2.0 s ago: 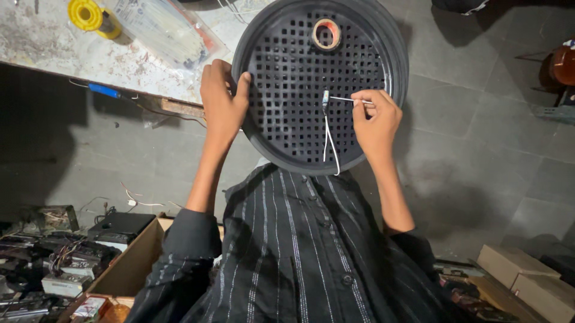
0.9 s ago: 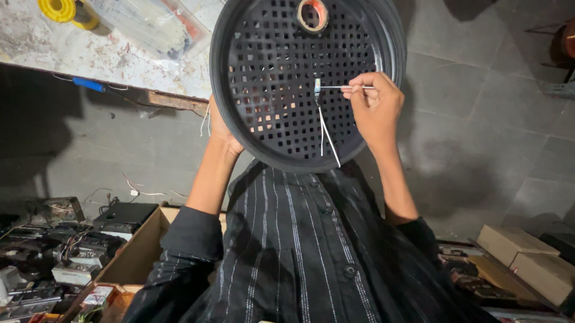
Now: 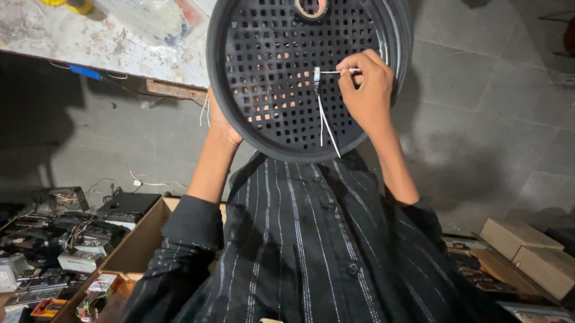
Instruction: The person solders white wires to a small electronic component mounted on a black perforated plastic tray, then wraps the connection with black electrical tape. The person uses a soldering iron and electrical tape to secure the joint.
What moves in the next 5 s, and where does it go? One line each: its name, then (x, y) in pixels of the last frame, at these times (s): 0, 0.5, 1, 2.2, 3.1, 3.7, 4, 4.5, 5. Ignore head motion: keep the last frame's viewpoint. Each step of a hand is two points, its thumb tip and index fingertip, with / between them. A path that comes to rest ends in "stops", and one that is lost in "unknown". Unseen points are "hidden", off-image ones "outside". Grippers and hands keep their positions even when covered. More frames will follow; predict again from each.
white zip tie: (337, 72) (332, 72) (329, 71) (326, 71) (320, 65) (324, 66) (322, 64) (319, 59) (312, 56)
left hand: (227, 63)/(257, 58) (223, 62)/(260, 58) (219, 63)/(257, 60) (295, 73)/(294, 61) (293, 62)/(295, 53) (293, 64)/(288, 55) (299, 61)/(289, 53) (308, 53)/(299, 52) (305, 56)/(305, 54)
right hand: (346, 70)/(341, 68) (337, 70)/(334, 67) (339, 69)/(337, 66) (331, 71)/(334, 65) (326, 60)/(330, 48) (338, 63)/(339, 67) (336, 55)/(335, 64) (315, 60)/(322, 52) (317, 59)/(318, 53)

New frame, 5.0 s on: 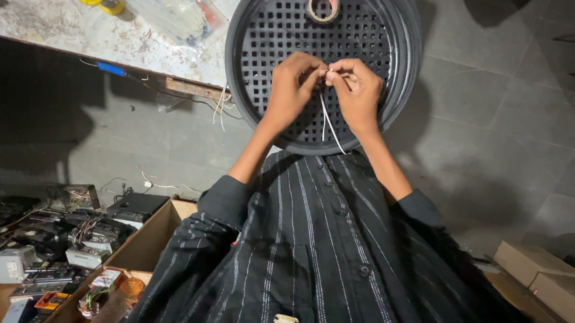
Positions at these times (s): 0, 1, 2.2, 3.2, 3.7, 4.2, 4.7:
black perforated round tray: (321, 63) (321, 63) (321, 63) (321, 63) (322, 86) (314, 85) (312, 83)
small component with white wires: (322, 93) (322, 93) (301, 104) (309, 108) stops
white zip tie: (327, 71) (327, 72) (329, 45) (321, 73) (347, 95) (340, 96) (341, 94)
left hand: (321, 71)/(321, 69) (321, 72)/(321, 66) (315, 84)/(310, 76) (326, 94)/(332, 83) (241, 83)/(221, 83) (246, 85)/(237, 91) (226, 81)/(253, 75)
right hand: (331, 74)/(333, 68) (331, 72)/(330, 68) (360, 30)/(365, 34) (331, 111)/(333, 100) (372, 98)/(371, 97) (363, 98)/(363, 97) (362, 94)/(362, 93)

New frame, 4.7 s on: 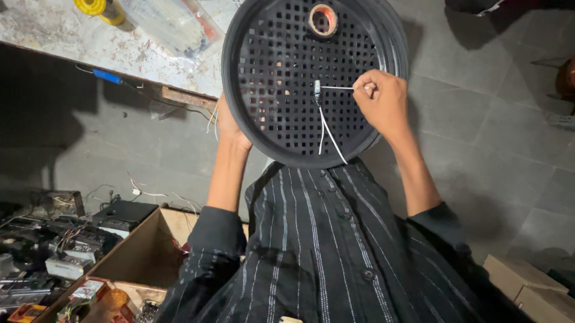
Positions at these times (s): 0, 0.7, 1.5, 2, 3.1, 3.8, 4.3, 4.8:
small component with white wires: (317, 94) (317, 94) (317, 94) (317, 94) (317, 94) (317, 94) (309, 106) (311, 86)
white zip tie: (340, 88) (336, 88) (320, 85) (324, 84) (320, 75) (320, 76) (315, 76) (324, 70)
left hand: (228, 73)/(254, 68) (230, 76)/(260, 70) (251, 73)/(218, 54) (300, 87)/(299, 82) (314, 80)/(313, 75) (314, 79)/(312, 70) (309, 83)/(308, 75) (314, 88)/(300, 77)
right hand: (359, 88)/(359, 86) (353, 89)/(352, 87) (333, 85)/(333, 82) (333, 84)/(329, 79) (325, 76)/(325, 73) (322, 78)/(324, 72) (323, 77)/(323, 70) (334, 56)/(331, 54)

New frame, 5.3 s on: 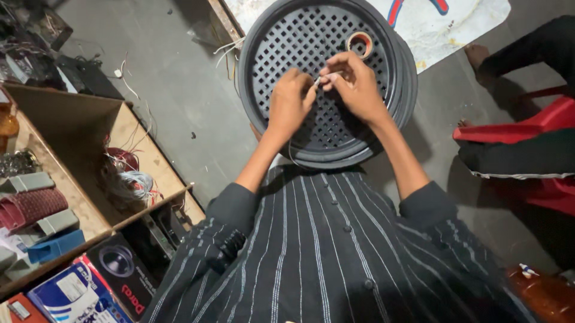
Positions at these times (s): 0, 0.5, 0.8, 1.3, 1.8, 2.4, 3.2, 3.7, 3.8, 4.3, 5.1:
small component with white wires: (316, 84) (325, 84) (322, 83) (317, 81) hidden hidden (293, 119) (297, 116) (298, 117) (294, 129) (317, 69)
white zip tie: (325, 79) (331, 80) (324, 73) (318, 76) (314, 76) (308, 70) (312, 68) (316, 61) (317, 62) (310, 64) (320, 57)
red and blue wire cutters: (417, 5) (417, 5) (417, 5) (417, 5) (417, 5) (417, 5) (417, 5) (417, 5) (417, 5) (417, 5) outside
left hand: (314, 89)/(309, 86) (321, 86)/(316, 85) (318, 86)/(314, 81) (319, 85)/(314, 83) (318, 86)/(313, 83) (317, 86)/(312, 83) (315, 76)/(314, 70) (317, 79)/(318, 73) (317, 80)/(318, 73) (320, 80)/(315, 74) (307, 70)/(308, 61)
right hand: (332, 75)/(331, 65) (330, 66)/(327, 66) (319, 64)/(322, 63) (326, 70)/(328, 71) (320, 63)/(324, 64) (311, 56)/(314, 59) (323, 65)/(318, 68) (318, 63)/(320, 68) (319, 62)/(320, 69) (313, 61)/(316, 72) outside

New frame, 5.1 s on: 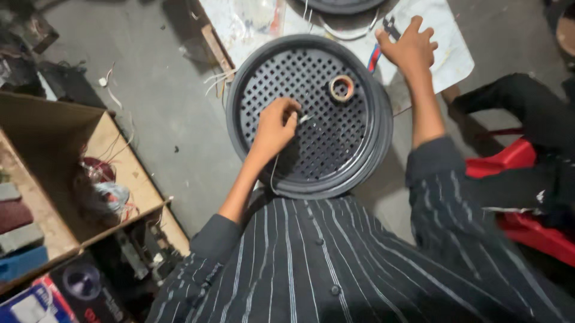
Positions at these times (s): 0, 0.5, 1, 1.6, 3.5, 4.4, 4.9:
black perforated round tray: (308, 116) (308, 116) (308, 116) (308, 116) (308, 116) (280, 137) (276, 139)
small component with white wires: (302, 121) (296, 126) (296, 126) (274, 155) (268, 132) (278, 142) (276, 143)
white zip tie: (306, 118) (306, 118) (306, 118) (278, 147) (167, 50) stops
red and blue wire cutters: (391, 38) (417, 60) (274, 150) (250, 162) hidden hidden hidden
left hand: (292, 118)/(294, 110) (276, 98)/(278, 94) (284, 113)/(288, 112) (293, 141)/(304, 142) (204, 118)/(195, 113) (227, 155)/(226, 151) (227, 156)/(225, 151)
right hand: (376, 37)/(413, 18) (413, 74)/(430, 52) (281, 178)/(306, 159) (272, 177)/(297, 163) unknown

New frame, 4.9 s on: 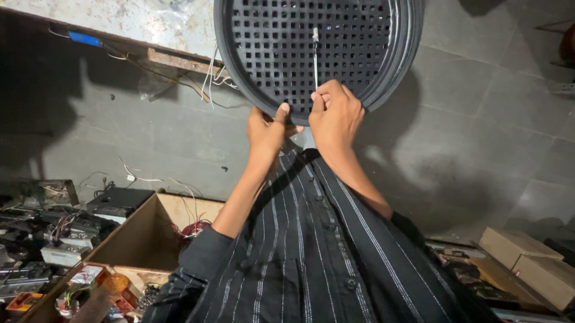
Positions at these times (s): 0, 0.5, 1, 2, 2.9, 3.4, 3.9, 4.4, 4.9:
black perforated round tray: (315, 32) (309, 23) (284, 35) (232, 92) (232, 92) (232, 92) (232, 92) (232, 92) (257, 63)
small component with white wires: (315, 43) (312, 39) (294, 45) (261, 80) stops
white zip tie: hidden hidden hidden hidden hidden hidden (232, 90) (308, 99) (306, 114)
clear bag of zip ties: (175, 9) (175, 9) (175, 9) outside outside (130, 13) (98, 55) stops
left hand: (284, 103)/(278, 102) (283, 101)/(278, 96) (277, 90)/(271, 99) outside/(109, 2) outside outside/(130, 3) (223, 80)/(226, 90) (224, 102)/(220, 105) (244, 114)/(241, 118)
right hand: (316, 95)/(321, 96) (315, 102)/(317, 101) (302, 117)/(305, 102) (310, 117)/(308, 112) (311, 100)/(308, 96) (215, 76)/(204, 65) (264, 121)/(257, 107) (331, 111)/(332, 103) (328, 116)/(328, 112)

